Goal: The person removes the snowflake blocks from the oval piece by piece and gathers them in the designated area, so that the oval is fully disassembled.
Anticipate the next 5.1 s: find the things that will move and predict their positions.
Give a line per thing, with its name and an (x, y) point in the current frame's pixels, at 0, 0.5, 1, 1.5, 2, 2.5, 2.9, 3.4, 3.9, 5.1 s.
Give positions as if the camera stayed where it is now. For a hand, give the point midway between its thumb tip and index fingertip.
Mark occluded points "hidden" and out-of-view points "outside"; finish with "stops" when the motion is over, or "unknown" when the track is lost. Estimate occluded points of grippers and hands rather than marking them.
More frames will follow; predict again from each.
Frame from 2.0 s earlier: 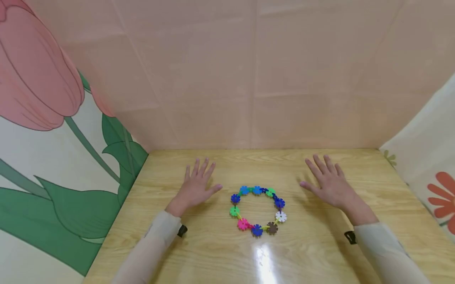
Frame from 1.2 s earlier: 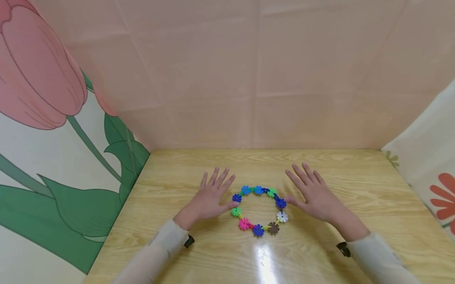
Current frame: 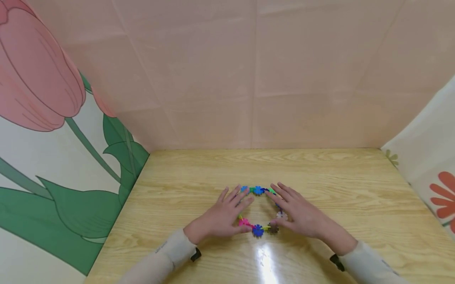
multicolored snowflake block chain: (258, 211) (258, 211) (258, 211) (259, 211) (259, 207) (259, 200) (261, 199) (260, 202) stops
yellow snowflake block: (265, 229) (265, 229) (265, 229) (266, 228) (266, 222) (268, 205) (269, 198) (268, 194) stops
brown snowflake block: (273, 229) (273, 229) (273, 229) hidden hidden hidden hidden (277, 196) (277, 194) (275, 191)
yellow snowflake block: (278, 222) (278, 222) hidden hidden hidden hidden hidden (284, 201) hidden (280, 198)
left hand: (262, 213) (263, 222) (263, 226) (260, 229) (259, 220) (262, 204) (265, 196) stops
right hand: (277, 207) (274, 216) (274, 225) (275, 232) (275, 223) (273, 208) (274, 200) (274, 197) stops

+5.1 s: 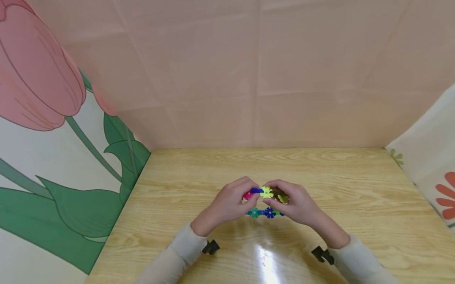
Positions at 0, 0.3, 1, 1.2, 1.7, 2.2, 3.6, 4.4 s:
yellow snowflake block: (267, 192) (265, 192) (266, 191) (267, 189) (266, 185) (268, 181) (262, 183) (260, 185)
brown snowflake block: (277, 192) (275, 192) (276, 190) (276, 189) (275, 185) (278, 182) (272, 183) (270, 184)
yellow snowflake block: (282, 198) (280, 198) (282, 196) (283, 195) hidden hidden (280, 188) (278, 188)
left hand: (268, 195) (266, 196) (262, 195) (260, 194) (256, 189) (253, 183) (250, 185) (253, 188)
right hand: (273, 195) (271, 196) (271, 193) (273, 192) (276, 184) (278, 182) (277, 189) (276, 188)

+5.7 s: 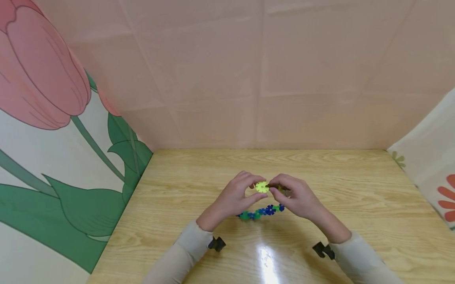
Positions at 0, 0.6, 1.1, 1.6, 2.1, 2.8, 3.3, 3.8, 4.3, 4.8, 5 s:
yellow snowflake block: (262, 187) (262, 187) (261, 187) (253, 183) (242, 179) (220, 181) (210, 186) (207, 191) stops
left hand: (275, 189) (275, 190) (275, 190) (266, 186) (255, 181) (232, 182) (221, 187) (218, 191) (218, 191) (219, 179) (230, 174)

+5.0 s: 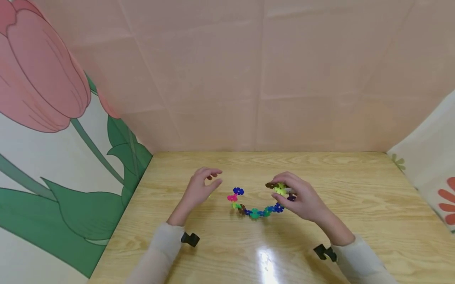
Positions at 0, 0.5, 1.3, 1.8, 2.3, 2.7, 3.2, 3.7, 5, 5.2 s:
brown snowflake block: (272, 185) (266, 185) (263, 187) (264, 187) (263, 186) (263, 184) (255, 186) (238, 184) (198, 190) (195, 191)
left hand: (230, 177) (262, 185) (275, 190) (276, 190) (276, 190) (275, 185) (268, 187) (250, 185) (209, 190) (206, 191)

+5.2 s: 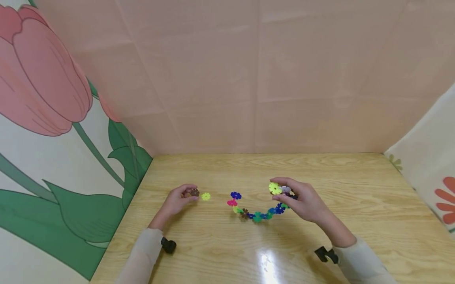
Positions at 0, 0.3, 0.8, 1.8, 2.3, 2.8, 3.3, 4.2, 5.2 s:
yellow snowflake block: (275, 189) (275, 189) (274, 188) (271, 189) (268, 191) (266, 192) (265, 192) (261, 189) (262, 192)
left hand: (205, 193) (203, 195) (203, 195) (212, 178) (237, 179) (261, 190) (274, 194) (271, 190) (277, 194)

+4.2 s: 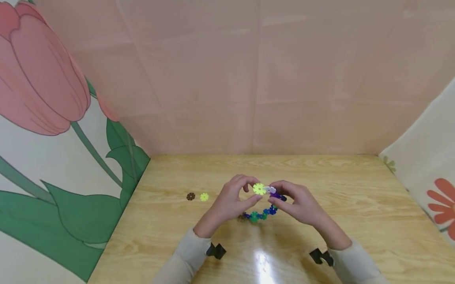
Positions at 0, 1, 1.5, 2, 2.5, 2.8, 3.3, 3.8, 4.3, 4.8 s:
yellow snowflake block: (259, 189) (261, 193) (261, 194) (261, 192) (260, 193) (260, 192) (260, 192) (251, 192) (241, 191) (221, 193)
left hand: (270, 191) (276, 195) (276, 197) (274, 196) (273, 195) (273, 195) (273, 196) (265, 194) (254, 193) (234, 194)

